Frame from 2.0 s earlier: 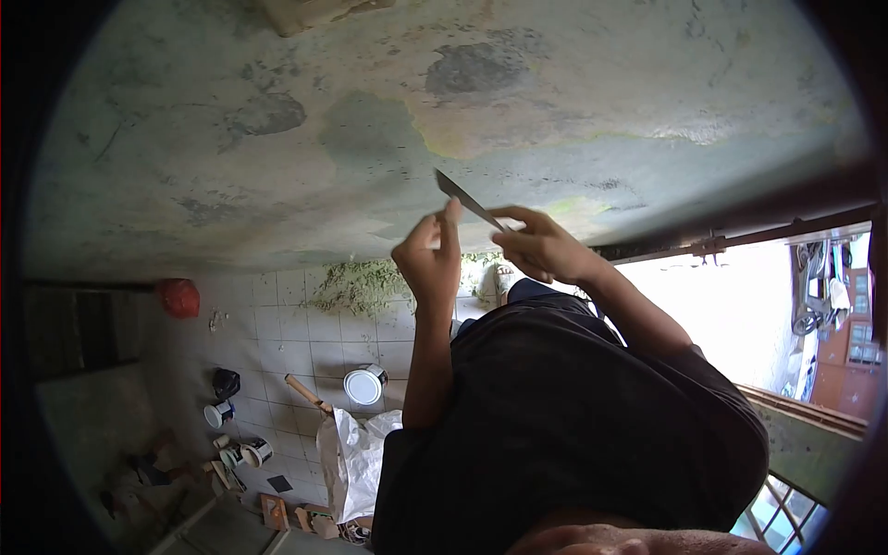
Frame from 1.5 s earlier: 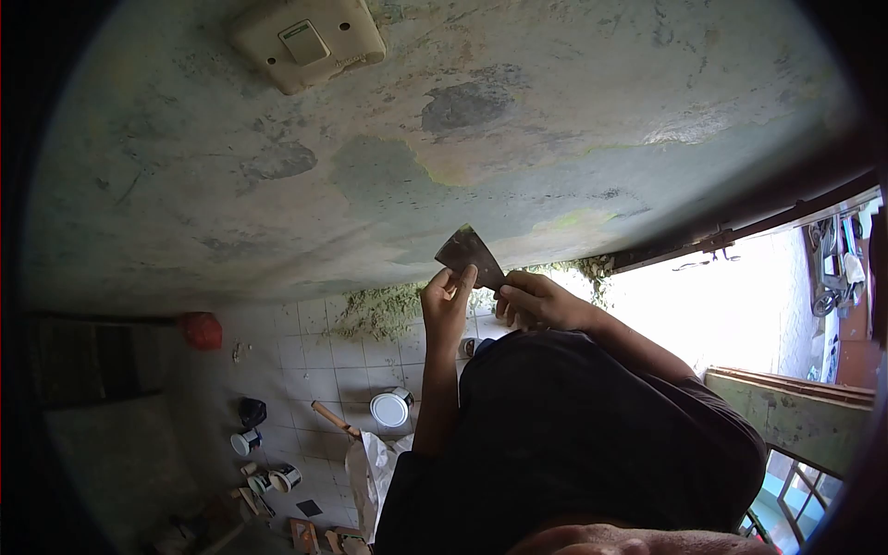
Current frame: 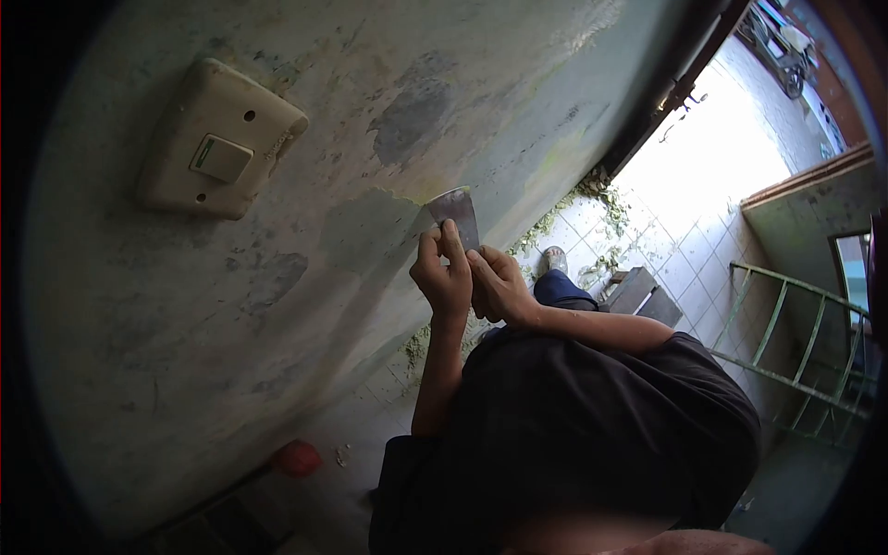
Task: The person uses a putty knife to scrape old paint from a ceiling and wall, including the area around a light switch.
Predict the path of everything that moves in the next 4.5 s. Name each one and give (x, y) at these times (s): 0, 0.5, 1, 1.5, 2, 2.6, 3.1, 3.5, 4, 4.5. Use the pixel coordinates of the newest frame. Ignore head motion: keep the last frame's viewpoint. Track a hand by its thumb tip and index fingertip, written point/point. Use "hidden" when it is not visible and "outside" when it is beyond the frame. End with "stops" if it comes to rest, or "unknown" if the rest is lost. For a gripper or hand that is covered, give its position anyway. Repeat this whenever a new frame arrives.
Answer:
metal putty knife: (465, 241) (460, 232) (460, 235) (456, 197) (462, 233) (459, 234) (454, 216) (466, 228) stops
left hand: (449, 225)/(449, 242) (443, 220)/(445, 237) (442, 223)/(444, 241) (438, 179)/(440, 203) (442, 219)/(446, 231) (442, 223)/(446, 241) (433, 206)/(436, 222) (442, 214)/(446, 231) stops
right hand: (473, 249)/(474, 272) (464, 247)/(466, 271) (465, 252)/(474, 279) (463, 209)/(462, 240) (464, 247)/(479, 267) (464, 247)/(464, 269) (456, 234)/(461, 248) (466, 242)/(482, 257) stops

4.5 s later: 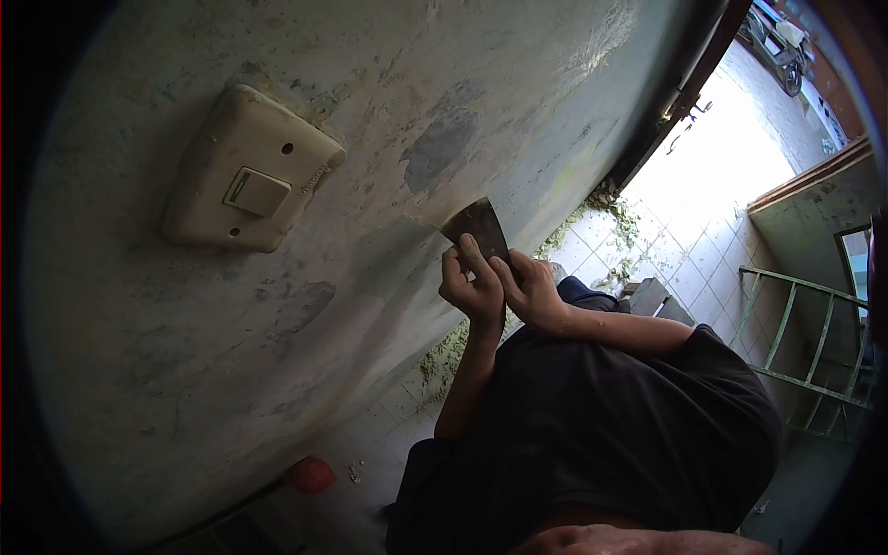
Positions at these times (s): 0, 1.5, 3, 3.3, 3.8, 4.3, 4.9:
metal putty knife: (490, 248) (477, 249) (470, 233) (482, 238) (476, 300) (439, 349) (417, 340)
left hand: (465, 239)/(473, 252) (449, 237)/(461, 249) (436, 221)/(454, 235) (451, 229)/(467, 246) (448, 299)/(453, 293) (413, 352)/(433, 345) (440, 384)/(441, 375)
right hand: (491, 264)/(511, 276) (485, 270)/(504, 285) (474, 249)/(490, 268) (490, 255)/(501, 278) (491, 310)/(500, 315) (447, 362)/(449, 362) (417, 331)/(412, 356)

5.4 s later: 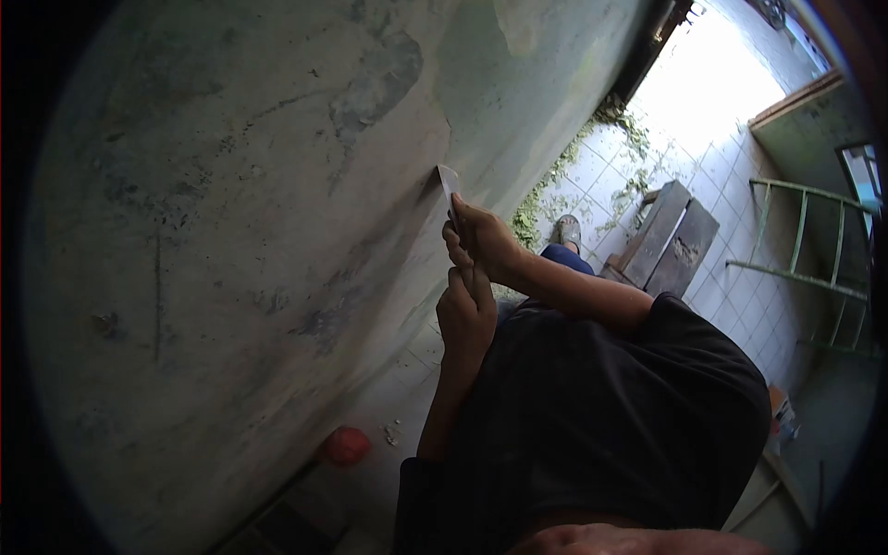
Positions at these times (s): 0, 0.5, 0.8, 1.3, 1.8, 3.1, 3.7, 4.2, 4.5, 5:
metal putty knife: (457, 214) (456, 218) (456, 214) (460, 217) (455, 219) (464, 217) (482, 159) (463, 213) (453, 211) (458, 207)
left hand: (478, 269)/(472, 271) (479, 270)/(469, 272) (475, 263)/(468, 263) (471, 269)/(460, 281) (472, 267)/(463, 283) (478, 263)/(470, 278) (482, 211)/(469, 229) (483, 263)/(475, 273) (471, 268)/(464, 282) (477, 255)/(469, 265)
right hand: (457, 193)/(452, 221) (457, 195)/(454, 220) (458, 187)/(447, 207) (469, 186)/(466, 227) (457, 189)/(456, 220) (466, 186)/(457, 204) (488, 131)/(481, 170) (465, 180)/(469, 224) (456, 181)/(453, 213) (462, 170)/(460, 207)

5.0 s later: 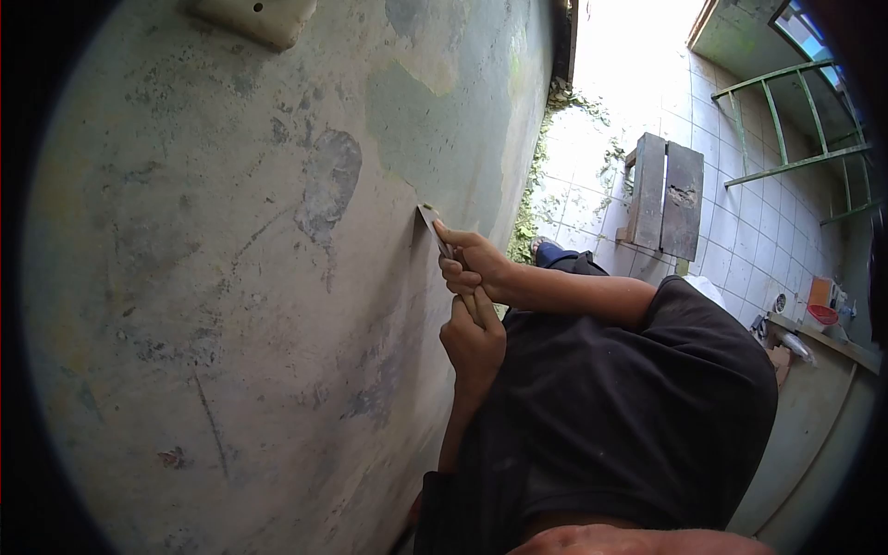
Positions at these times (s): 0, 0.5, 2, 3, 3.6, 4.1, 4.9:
left hand: (481, 290)/(479, 301) (478, 287)/(477, 302) (478, 301)/(477, 320) (487, 275)/(483, 288) (488, 288)/(486, 305) (489, 281)/(490, 294) (496, 298)/(494, 313)
right hand: (438, 217)/(449, 253) (439, 214)/(459, 255) (448, 229)/(448, 262) (448, 212)/(456, 248) (451, 222)/(450, 245) (447, 218)/(446, 244) (456, 226)/(464, 263)

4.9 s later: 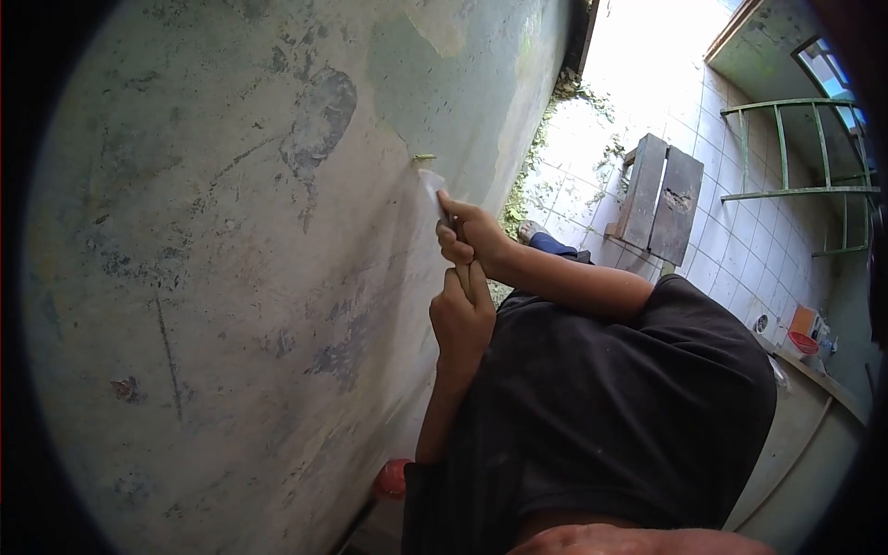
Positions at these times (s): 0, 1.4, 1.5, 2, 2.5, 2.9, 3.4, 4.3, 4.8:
metal putty knife: (447, 218) (461, 180) (451, 208) (435, 208) (433, 192) (435, 212) (438, 201) (436, 197) (439, 191)
left hand: (476, 265)/(472, 281) (487, 231)/(475, 252) (487, 253)/(480, 269) (475, 250)/(472, 272) (459, 240)/(454, 262) (474, 255)/(468, 277) (479, 243)/(471, 263) (478, 238)/(470, 255) (477, 234)/(472, 252)
right hand: (444, 188)/(448, 225) (459, 152)/(465, 193) (448, 173)/(457, 215) (430, 180)/(428, 207) (435, 159)/(441, 201) (429, 177)/(440, 216) (431, 171)/(427, 196) (429, 166)/(424, 194) (436, 157)/(431, 190)

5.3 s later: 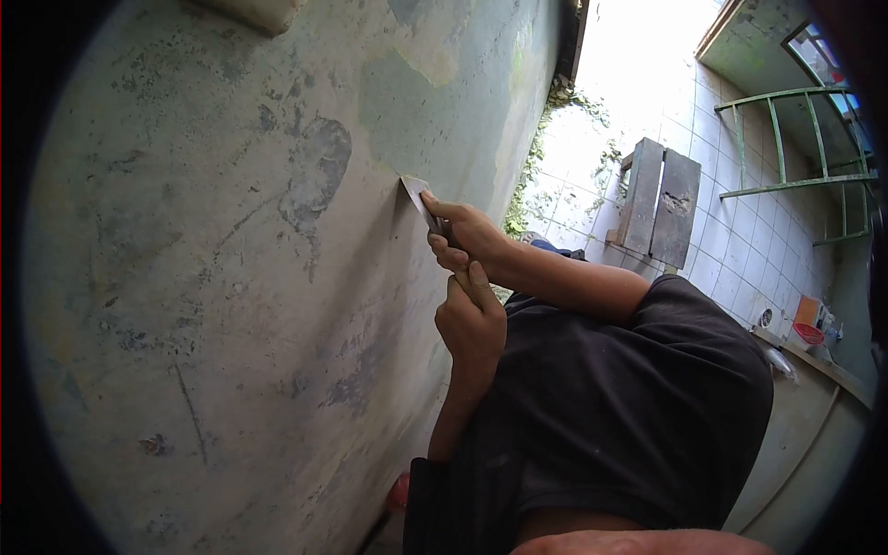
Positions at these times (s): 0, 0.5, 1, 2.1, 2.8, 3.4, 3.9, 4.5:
metal putty knife: (436, 229) (440, 241) (434, 223) (439, 221) (432, 231) (446, 215) (498, 245) (468, 232)
left hand: (478, 264)/(475, 279) (478, 278)/(475, 300) (469, 262)/(465, 284) (483, 266)/(475, 274) (470, 269)/(468, 275) (477, 248)/(481, 246) (479, 242)/(494, 244) (434, 222)/(452, 235)
right hand: (427, 191)/(425, 229) (434, 200)/(450, 251) (430, 190)/(442, 231) (430, 183)/(444, 228) (420, 192)/(425, 234) (434, 183)/(436, 212) (483, 240)/(487, 246) (479, 244)/(497, 245)

